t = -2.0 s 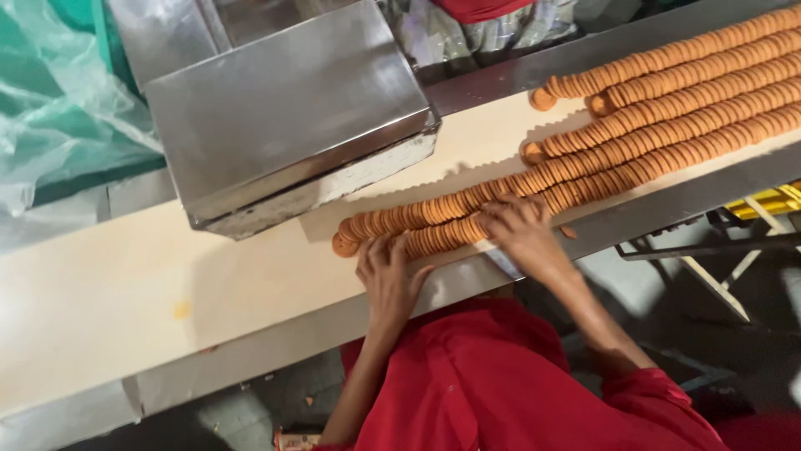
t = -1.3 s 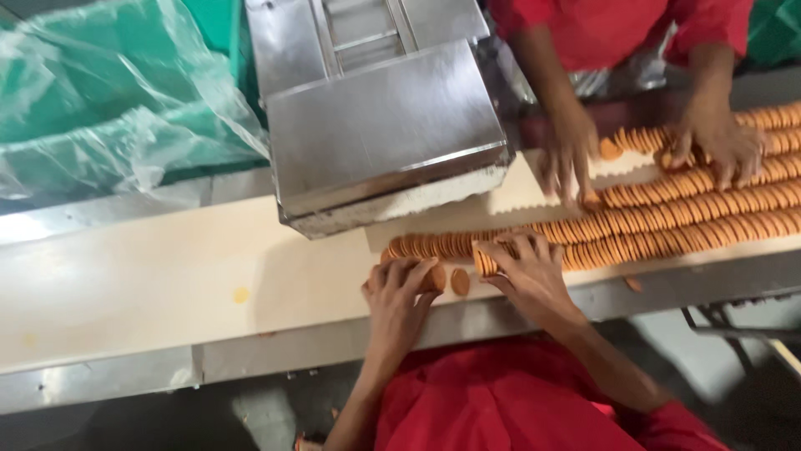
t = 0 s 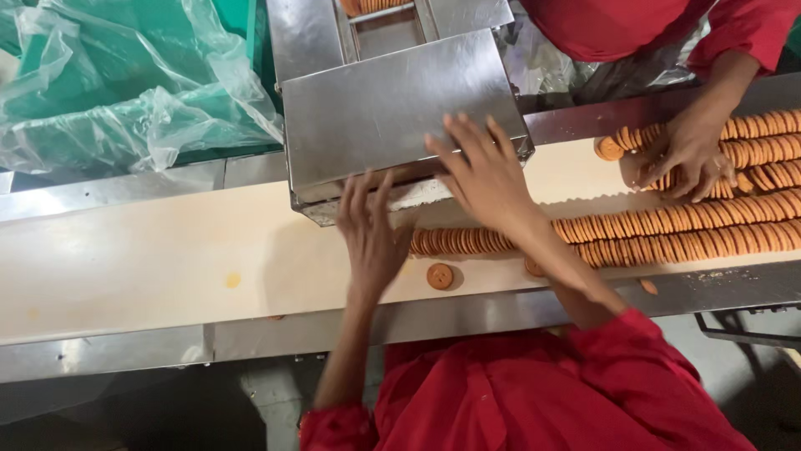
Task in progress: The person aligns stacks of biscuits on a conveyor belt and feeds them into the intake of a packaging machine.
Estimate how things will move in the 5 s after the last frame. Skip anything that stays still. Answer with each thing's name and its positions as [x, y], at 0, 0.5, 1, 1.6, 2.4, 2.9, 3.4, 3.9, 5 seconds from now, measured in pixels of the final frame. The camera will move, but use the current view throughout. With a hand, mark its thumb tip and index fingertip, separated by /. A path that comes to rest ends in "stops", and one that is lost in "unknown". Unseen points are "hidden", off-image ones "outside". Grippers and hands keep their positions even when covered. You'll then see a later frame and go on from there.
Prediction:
stack of orange biscuits: [432, 242] [432, 251] [405, 256] [320, 128] [362, 43] [375, 65] hidden hidden hidden
stack of orange biscuits: [494, 239] [501, 251] [467, 257] [421, 49] [352, 12] hidden hidden hidden hidden
round orange biscuit: [372, 303] [372, 303] [372, 303] [372, 303] [372, 303] [372, 303] [480, 276] hidden hidden
stack of orange biscuits: hidden hidden hidden hidden hidden hidden [515, 259] [503, 264] [353, 207]
stack of orange biscuits: hidden hidden hidden hidden hidden hidden [594, 252] [590, 255] [452, 181]
left hand: [417, 217]/[386, 179] [411, 267]/[411, 235] [432, 271]/[432, 241] [363, 141]/[347, 104] [400, 52]/[379, 18] [334, 280]/[297, 252] [433, 287]/[434, 260] [495, 286]/[492, 251] [394, 219]/[385, 185]
right hand: [445, 178]/[435, 142] [509, 267]/[496, 232] [438, 275]/[445, 242] [398, 84]/[390, 46] [422, 79]/[428, 59] [439, 256]/[421, 223] [427, 286]/[432, 272] [589, 277]/[578, 247] [435, 194]/[424, 171]

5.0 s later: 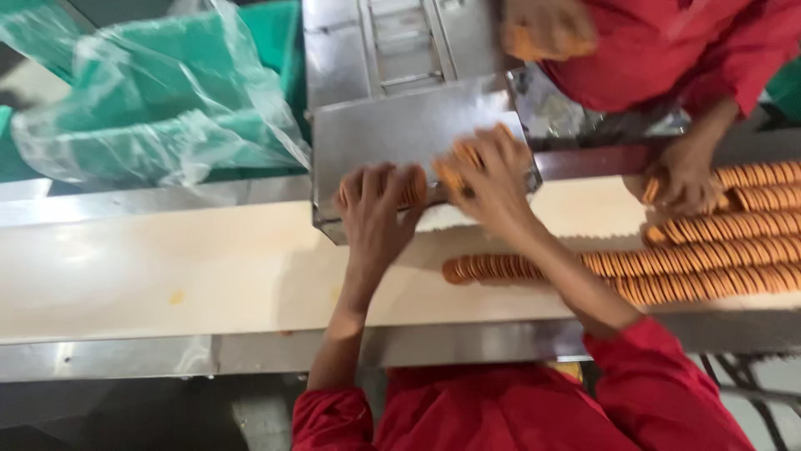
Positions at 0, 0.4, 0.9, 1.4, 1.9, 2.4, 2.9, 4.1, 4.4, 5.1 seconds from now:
stack of orange biscuits: [380, 189] [359, 118] [400, 67] [398, 26] hidden hidden hidden hidden hidden hidden
stack of orange biscuits: [478, 158] outside outside hidden hidden hidden hidden hidden hidden hidden
stack of orange biscuits: [482, 267] [482, 267] [482, 267] [482, 267] [464, 257] [429, 259] [349, 109] [394, 37] hidden hidden
stack of orange biscuits: hidden hidden [520, 256] [520, 256] [523, 258] [498, 263] [429, 70] hidden hidden hidden
left hand: [414, 207]/[410, 173] [396, 124]/[383, 96] [429, 69]/[418, 62] [439, 244]/[425, 212] [471, 276]/[462, 245] [468, 278]/[467, 245] [397, 119]/[374, 85] [418, 105]/[410, 74] [481, 270]/[478, 223] [511, 300]/[518, 263]
right hand: [453, 188]/[445, 164] [392, 87]/[397, 77] [432, 110]/[444, 84] [513, 219]/[493, 193] [528, 276]/[513, 242] [476, 289]/[478, 248] [402, 97]/[403, 72] [421, 110]/[425, 79] [508, 224]/[504, 200] [612, 291]/[593, 260]

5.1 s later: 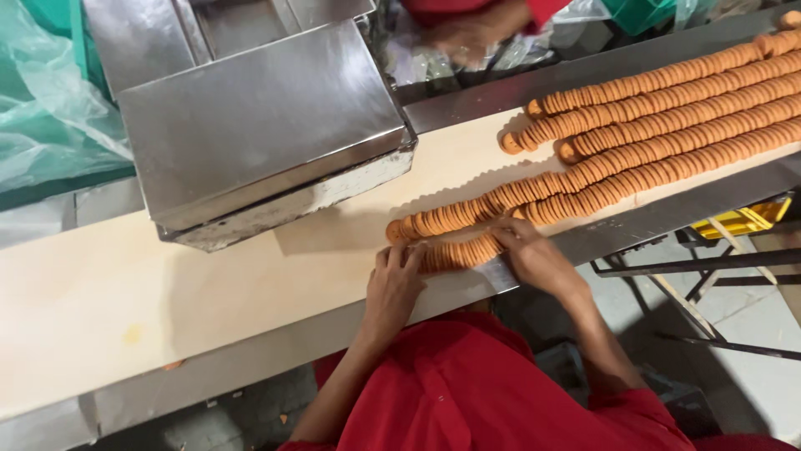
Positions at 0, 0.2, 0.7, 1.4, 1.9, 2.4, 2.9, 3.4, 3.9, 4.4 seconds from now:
stack of orange biscuits: [423, 258] [404, 270] [262, 194] [203, 24] outside hidden hidden hidden hidden hidden
stack of orange biscuits: [482, 249] [471, 262] [419, 172] [289, 31] outside hidden hidden hidden hidden hidden
stack of orange biscuits: [423, 224] [423, 224] [423, 224] [423, 224] [423, 224] [396, 236] [316, 222] [165, 93] [226, 33] hidden
stack of orange biscuits: hidden hidden hidden hidden hidden [457, 217] [397, 202] [252, 42] outside hidden
left hand: [424, 284]/[424, 245] [443, 284]/[432, 253] [315, 200]/[287, 167] [263, 53]/[231, 20] [321, 152]/[321, 128] [397, 259]/[386, 221] [357, 224]/[354, 194] [230, 102]/[186, 66] [265, 45]/[236, 10] [338, 192]/[322, 154]
right hand: [513, 253]/[492, 228] [453, 291]/[449, 249] [405, 209]/[386, 192] [284, 55]/[280, 17] [366, 193]/[344, 164] [485, 223]/[464, 196] [380, 236]/[371, 189] [223, 69]/[224, 16] [276, 111]/[286, 71] [348, 194]/[336, 151]

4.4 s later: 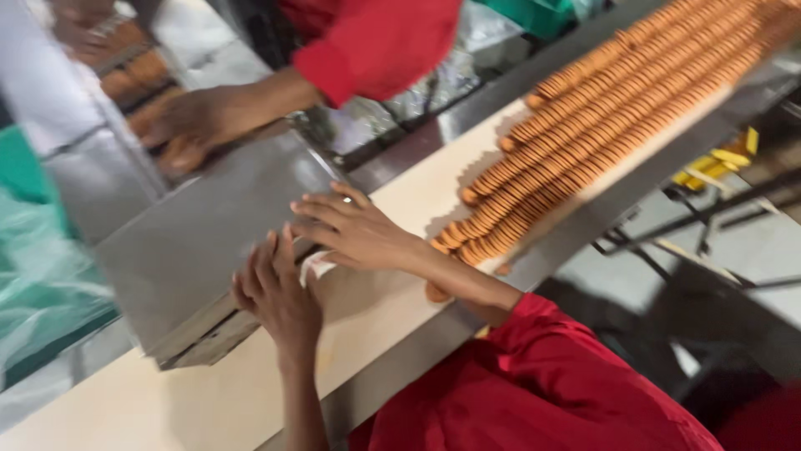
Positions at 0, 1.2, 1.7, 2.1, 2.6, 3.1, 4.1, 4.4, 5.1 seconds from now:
stack of orange biscuits: hidden [425, 292] [372, 250] [344, 332] [335, 359] [132, 129] hidden hidden hidden
stack of orange biscuits: hidden [475, 274] [476, 266] [345, 249] [196, 152] hidden hidden hidden hidden
left hand: [310, 264]/[284, 235] [460, 302]/[443, 273] [425, 268]/[401, 240] [378, 336]/[369, 314] [372, 363]/[364, 341] [185, 143]/[156, 121] [141, 123]/[165, 137] [165, 137]/[158, 124] [209, 160]/[207, 127]
right hand: [321, 262]/[296, 227] [463, 305]/[452, 270] [478, 300]/[455, 284] [351, 297]/[318, 294] [186, 185]/[167, 169] [192, 141]/[192, 126] [160, 156]/[153, 150] [162, 158]/[165, 161] [196, 169]/[178, 168]

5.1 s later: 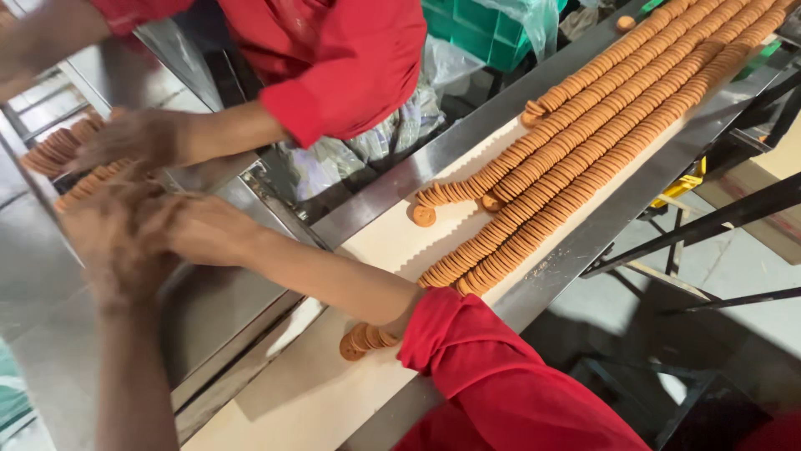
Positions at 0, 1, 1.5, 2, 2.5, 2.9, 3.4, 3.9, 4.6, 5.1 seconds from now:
stack of orange biscuits: [373, 337] [381, 325] [359, 326] [335, 376] outside [90, 312] [141, 220] outside hidden hidden
stack of orange biscuits: hidden [433, 264] [418, 286] [404, 324] [397, 362] [403, 385] [345, 387] [140, 240] hidden hidden
left hand: [186, 228]/[182, 197] [391, 346]/[352, 320] [402, 324]/[376, 300] [371, 372]/[366, 355] [275, 421]/[261, 410] [143, 293]/[121, 269] [131, 221]/[97, 206] [74, 235]/[40, 224] [238, 293]/[214, 263] [381, 361]/[374, 341]
right hand: [171, 235]/[152, 236] [438, 282]/[426, 255] [397, 316]/[393, 278] [393, 358]/[378, 330] [391, 400]/[370, 361] [397, 423]/[379, 396] [355, 418]/[313, 386] [135, 270]/[118, 239] [318, 329]/[276, 304] [409, 354]/[381, 319]

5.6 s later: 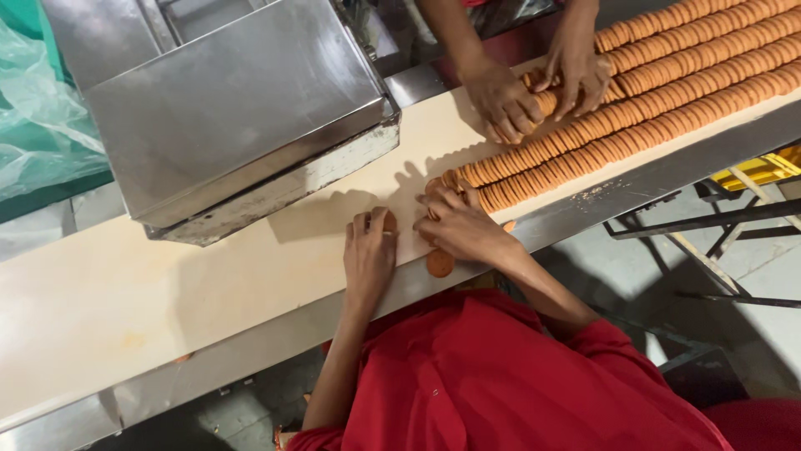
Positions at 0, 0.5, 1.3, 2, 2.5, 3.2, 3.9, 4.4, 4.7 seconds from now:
stack of orange biscuits: [382, 224] [440, 217] [417, 236] [391, 254] [331, 257] [331, 232] [350, 243] [260, 228] [129, 149]
stack of orange biscuits: hidden [523, 190] [472, 227] [482, 211] [228, 36] hidden hidden hidden hidden
stack of orange biscuits: hidden hidden [446, 202] [446, 202] [446, 202] [446, 202] [419, 230] [366, 190] [228, 23]
left hand: [390, 236]/[384, 209] [446, 240]/[439, 200] [438, 256]/[437, 220] [433, 273]/[424, 259] [370, 264]/[366, 249] [375, 234]/[361, 209] [385, 255]/[370, 224] [306, 225]/[291, 206] [208, 149]/[156, 112]
right hand: [434, 242]/[423, 234] [537, 203]/[523, 180] [444, 252]/[448, 216] [468, 233]/[460, 203] [209, 71]/[186, 38] [375, 222]/[347, 181] [415, 255]/[392, 215] [355, 229]/[334, 185] [207, 68]/[190, 23]

